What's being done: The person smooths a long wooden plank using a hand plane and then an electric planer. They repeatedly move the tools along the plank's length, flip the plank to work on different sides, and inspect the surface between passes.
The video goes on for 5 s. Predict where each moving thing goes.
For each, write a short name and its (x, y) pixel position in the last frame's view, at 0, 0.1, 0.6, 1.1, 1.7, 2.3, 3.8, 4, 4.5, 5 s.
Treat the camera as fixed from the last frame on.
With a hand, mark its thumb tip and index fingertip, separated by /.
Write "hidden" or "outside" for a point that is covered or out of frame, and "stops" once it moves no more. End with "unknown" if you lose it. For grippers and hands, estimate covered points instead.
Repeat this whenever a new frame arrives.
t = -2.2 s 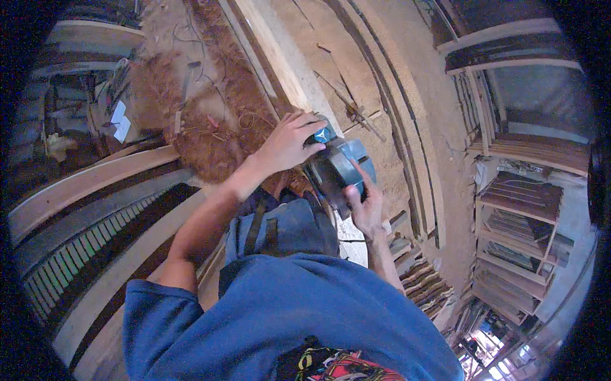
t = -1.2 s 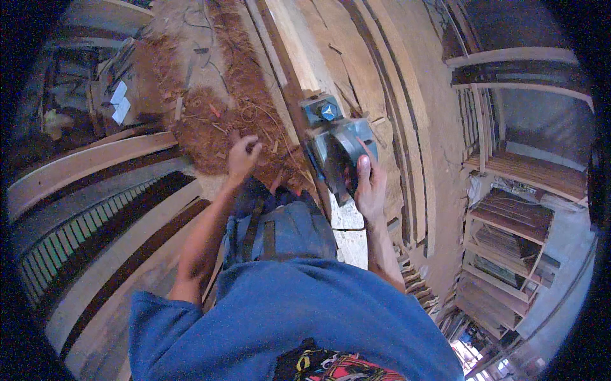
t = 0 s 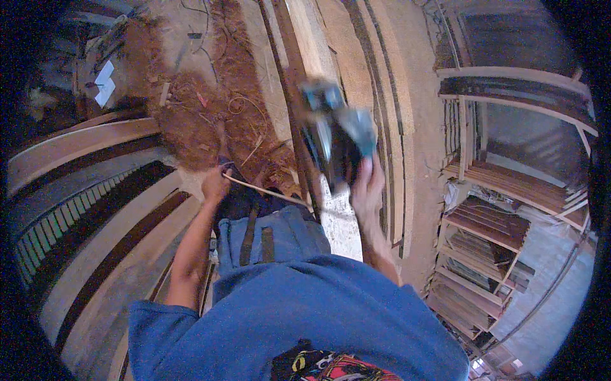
teal electric planer: (333, 133) (342, 166) (315, 49) (344, 171) (321, 53) (300, 1) (382, 170) (384, 163) (374, 109) (342, 37)
white power cord: (269, 192) (285, 210) (284, 160) (290, 215) (285, 181) (281, 119) (305, 231) (306, 230) (309, 216) (327, 166)
left hand: (231, 170)/(224, 168) (243, 175)/(235, 171) (242, 188)/(237, 185) (250, 186)/(244, 178) (245, 172)/(240, 165) (237, 164)/(232, 154) (263, 213)/(260, 206) (264, 213)/(260, 206) (262, 206)/(258, 202) (264, 204)/(262, 199)
right hand: (366, 159)/(363, 146) (367, 198)/(364, 182) (345, 46)/(340, 50) (375, 206)/(366, 196) (354, 52)/(351, 58) outside (413, 215)/(396, 196) (417, 207)/(401, 188) (421, 133)/(398, 126) (365, 6)/(359, 14)

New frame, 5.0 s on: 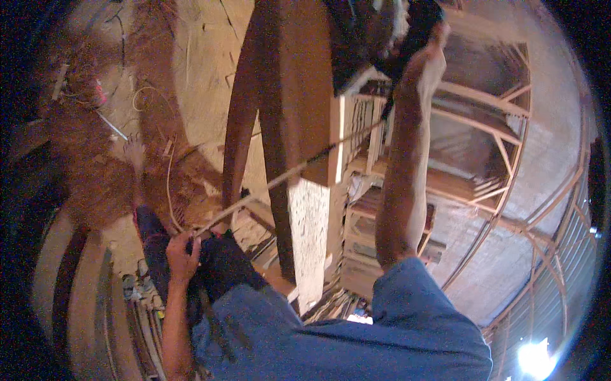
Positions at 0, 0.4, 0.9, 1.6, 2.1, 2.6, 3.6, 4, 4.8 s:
teal electric planer: (377, 33) (347, 177) (337, 273) (326, 269) (324, 268) (334, 274) stops
long pale wooden plank: (313, 76) (313, 76) (313, 76) outside hidden hidden hidden hidden hidden
white power cord: (272, 183) (256, 254) (350, 332) (395, 340) stops
left hand: (195, 240)/(191, 233) (161, 239)/(158, 227) (233, 208)/(220, 189) (269, 137)/(229, 103) (568, 192)/(534, 182) unknown
right hand: (446, 25)/(411, 20) (402, 209)/(374, 198) (369, 270)/(350, 273) (348, 258)/(334, 262) (344, 258)/(330, 262) (355, 262)/(339, 267) (358, 258)/(340, 268) (358, 258)/(340, 265) (359, 259)/(341, 262)

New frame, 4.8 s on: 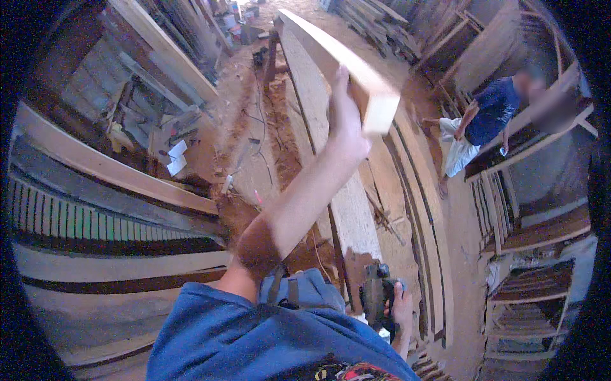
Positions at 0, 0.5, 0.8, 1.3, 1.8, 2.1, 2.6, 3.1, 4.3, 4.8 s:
teal electric planer: (379, 295) (379, 295) (380, 282) (362, 239) (359, 228) (357, 225) (341, 178) (354, 158) (360, 111) (339, 79)
long pale wooden plank: (344, 65) (323, 127) (319, 118) stops
white power cord: (338, 278) (338, 278) (338, 278) (338, 278) (338, 278) (338, 278) (334, 246) (321, 237) (303, 204) (311, 183)
left hand: (340, 66)/(357, 66) (354, 203)/(329, 180) (371, 241)/(371, 219) (355, 220)/(363, 206) (344, 202)/(340, 192) (308, 248)/(307, 244) (340, 271)/(332, 244) (303, 260)/(300, 260) (269, 230)/(267, 232) (274, 227)/(272, 231)
right hand: (399, 282)/(390, 291) (398, 285)/(390, 297) (378, 290)/(388, 290) (380, 240)/(378, 234) (378, 232)/(375, 227) (379, 227)/(373, 225) (358, 176)/(363, 171) (380, 160)/(379, 167) (372, 96)/(370, 112) (346, 59)/(348, 67)

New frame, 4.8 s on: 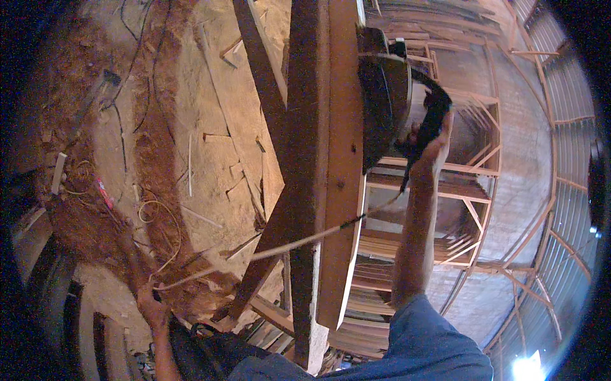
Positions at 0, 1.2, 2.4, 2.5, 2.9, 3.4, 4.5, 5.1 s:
teal electric planer: (393, 100) (380, 97) (354, 276) (356, 273) (364, 233) (375, 148) (373, 37) outside
white power cord: (263, 255) (262, 263) (270, 346) (270, 341) (281, 340) (279, 291) (259, 167) (265, 74)
left hand: (160, 284)/(154, 284) (145, 279)/(138, 277) (147, 297)/(139, 294) (147, 298)/(139, 294) (148, 295)/(141, 291) (149, 289)/(139, 284) (129, 260)/(123, 253) (113, 189)/(108, 188)
right hand: (450, 115)/(426, 109) (442, 111)/(419, 109) (398, 300)/(376, 294) (400, 296)/(377, 291) (415, 249)/(393, 240) (433, 156)/(404, 152) (425, 49)/(399, 49) outside/(399, 2)

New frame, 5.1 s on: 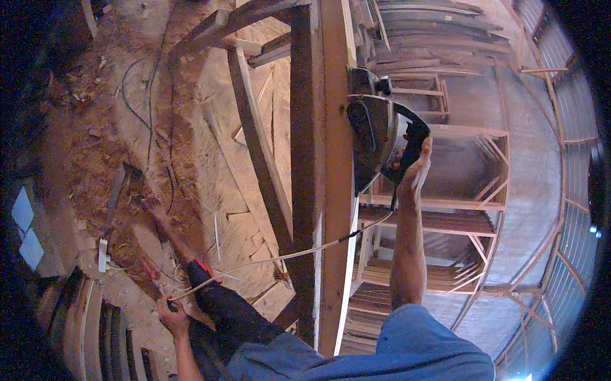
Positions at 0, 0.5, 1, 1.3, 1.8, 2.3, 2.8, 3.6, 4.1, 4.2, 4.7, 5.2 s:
teal electric planer: (380, 129) (379, 77) (368, 37) (365, 17) outside outside outside (355, 9) (366, 220) (361, 263) (353, 347) (354, 374)
white power cord: (282, 257) (287, 232) (284, 194) (284, 172) (271, 121) (252, 104) (253, 120) (237, 121) (229, 284) (230, 314) (255, 351) (276, 360)
left hand: (174, 300)/(169, 297) (178, 280)/(171, 279) (175, 258)/(167, 257) (176, 238)/(169, 238) (178, 200)/(171, 198) (174, 182)/(167, 181) (154, 180)/(147, 183) (136, 219)/(129, 218) (145, 335)/(135, 327) (155, 352)/(145, 345) (196, 360)/(192, 349) (258, 356)/(254, 347)
right hand: (432, 139)/(412, 133) (427, 80)/(408, 79) (414, 37)/(395, 41) (406, 14)/(389, 21) outside outside outside (392, 2)/(375, 11) (405, 215)/(380, 212) (398, 256)/(371, 254) (380, 333)/(362, 338) (373, 369)/(361, 373)

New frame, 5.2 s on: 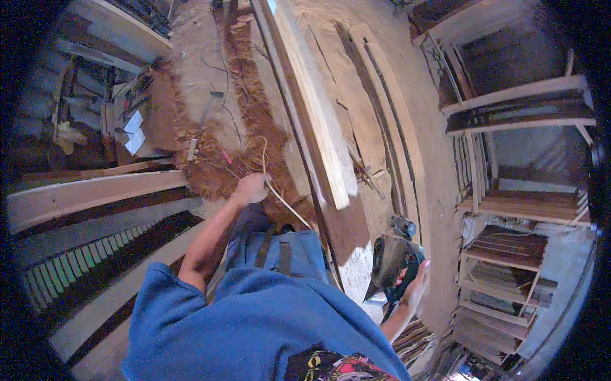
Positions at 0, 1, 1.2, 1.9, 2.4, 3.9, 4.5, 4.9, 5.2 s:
teal electric planer: (394, 261) (376, 291) (375, 287) (364, 258) (360, 252) (358, 247) (357, 244) (359, 253) (359, 251)
long pale wooden plank: (313, 110) (274, 94) (268, 101) (280, 51) (238, 7) outside outside outside outside
white power cord: (291, 208) (340, 295) (340, 295) hidden hidden hidden hidden hidden hidden
left hand: (267, 188)/(268, 180) (296, 184)/(295, 178) (264, 184)/(300, 191) (267, 101)/(341, 105) (224, 9)/outside outside (369, 6)/outside (381, 10)/(441, 1) (382, 1)/outside
right hand: (427, 260)/(409, 266) (391, 281)/(382, 290) (392, 278)/(382, 287) (382, 258)/(367, 267) (376, 256)/(362, 260) (376, 248)/(363, 252) (376, 247)/(364, 250) (380, 251)/(365, 256) (381, 251)/(365, 256)

